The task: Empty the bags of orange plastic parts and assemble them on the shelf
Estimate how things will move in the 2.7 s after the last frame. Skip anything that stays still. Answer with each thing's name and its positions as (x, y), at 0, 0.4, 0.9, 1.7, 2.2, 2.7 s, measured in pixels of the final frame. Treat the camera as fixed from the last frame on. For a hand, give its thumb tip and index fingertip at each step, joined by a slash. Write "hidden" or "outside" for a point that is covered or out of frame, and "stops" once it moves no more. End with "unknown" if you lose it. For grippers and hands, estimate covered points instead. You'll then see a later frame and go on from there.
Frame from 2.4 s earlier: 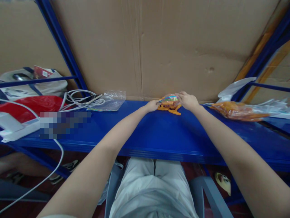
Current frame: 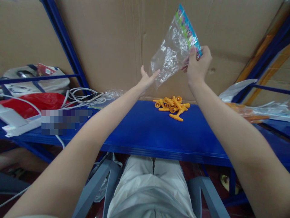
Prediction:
clear plastic bag with colorful header: (175, 48) (163, 61) (161, 80) (192, 84) (156, 83) (152, 97)
left hand: (156, 69)/(142, 63) (158, 75)/(160, 78) (149, 81)/(157, 84) (141, 74)/(151, 82) (136, 75)/(140, 79) (140, 95)/(134, 88)
right hand: (193, 42)/(187, 49) (187, 68)/(182, 73) (182, 80)/(180, 87) (182, 79)/(179, 80) (157, 107)/(153, 109) (154, 108)/(156, 112)

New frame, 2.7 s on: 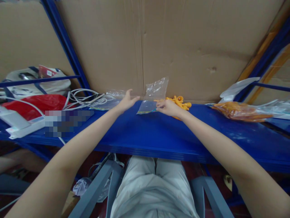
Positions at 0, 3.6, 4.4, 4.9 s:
clear plastic bag with colorful header: (153, 97) (109, 100) stops
left hand: (141, 95)/(135, 88) (153, 110)/(153, 103) (150, 111)/(151, 107) (150, 111)/(152, 108)

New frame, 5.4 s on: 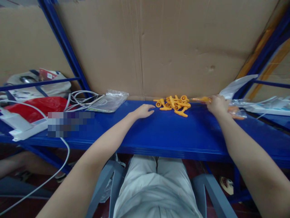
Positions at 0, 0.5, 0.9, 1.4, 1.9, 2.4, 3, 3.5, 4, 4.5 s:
clear plastic bag with colorful header: (213, 103) (192, 92) (158, 109) (168, 96) (168, 98) (167, 99) (170, 93) (171, 88) (171, 89) (165, 89)
left hand: (152, 111)/(155, 107) (154, 109)/(157, 101) (156, 111)/(157, 104) (159, 94)/(162, 93) (160, 96)/(162, 94) (157, 106)/(153, 104) (160, 89)/(160, 93) (162, 84)/(159, 83) (163, 83)/(162, 85) (158, 85)/(159, 89)
right hand: (207, 102)/(209, 99) (193, 95)/(193, 90) (169, 111)/(162, 108) (175, 95)/(169, 93) (166, 99)/(166, 93) (170, 97)/(172, 100) (176, 83)/(176, 89) (181, 68)/(178, 75) (176, 76)/(175, 82) (170, 80)/(169, 83)

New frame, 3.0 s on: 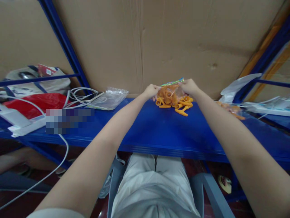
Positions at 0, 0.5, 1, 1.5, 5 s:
clear plastic bag with colorful header: (170, 91) (171, 86) (172, 87) (166, 87) (110, 97)
left hand: (160, 88)/(161, 91) (162, 82)/(160, 81) (164, 80)/(163, 83) (158, 83)/(159, 87) (151, 109)/(152, 109)
right hand: (177, 82)/(177, 88) (183, 66)/(180, 73) (177, 74)/(176, 80) (171, 78)/(170, 81) unknown

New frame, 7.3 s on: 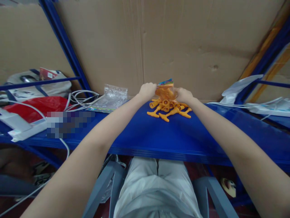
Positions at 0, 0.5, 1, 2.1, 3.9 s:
clear plastic bag with colorful header: (166, 91) (174, 94) (172, 91) (172, 86) (147, 70)
left hand: (153, 88)/(155, 88) (164, 89)/(165, 93) (162, 90)/(159, 91) (166, 82)/(162, 84) (139, 61)/(141, 68)
right hand: (172, 99)/(171, 92) (173, 88)/(174, 86) (184, 83)/(181, 85) (182, 69)/(181, 74) (152, 88)/(152, 67)

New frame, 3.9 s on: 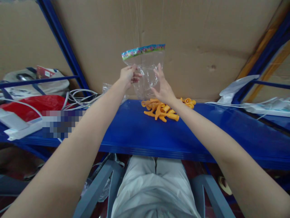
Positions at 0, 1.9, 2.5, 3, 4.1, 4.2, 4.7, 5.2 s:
clear plastic bag with colorful header: (145, 70) (108, 98) stops
pile of orange plastic parts: (165, 110) (172, 104) (173, 104) (173, 105) (174, 107) stops
orange plastic T-shaped part: hidden hidden hidden hidden (158, 90) (159, 91) (161, 95) (161, 99)
left hand: (138, 61)/(139, 67) (125, 102)/(119, 100) (137, 95)/(140, 96) (155, 108)/(157, 102) (159, 94)/(159, 97) (160, 95)/(159, 97) (153, 99)/(157, 98) (154, 101)/(158, 101)
right hand: (150, 87)/(150, 67) (155, 107)/(152, 107) (163, 104)/(158, 101) (162, 106)/(162, 104) (163, 103)/(157, 99) (163, 102)/(158, 99) (164, 94)/(163, 88) (161, 96)/(164, 99)

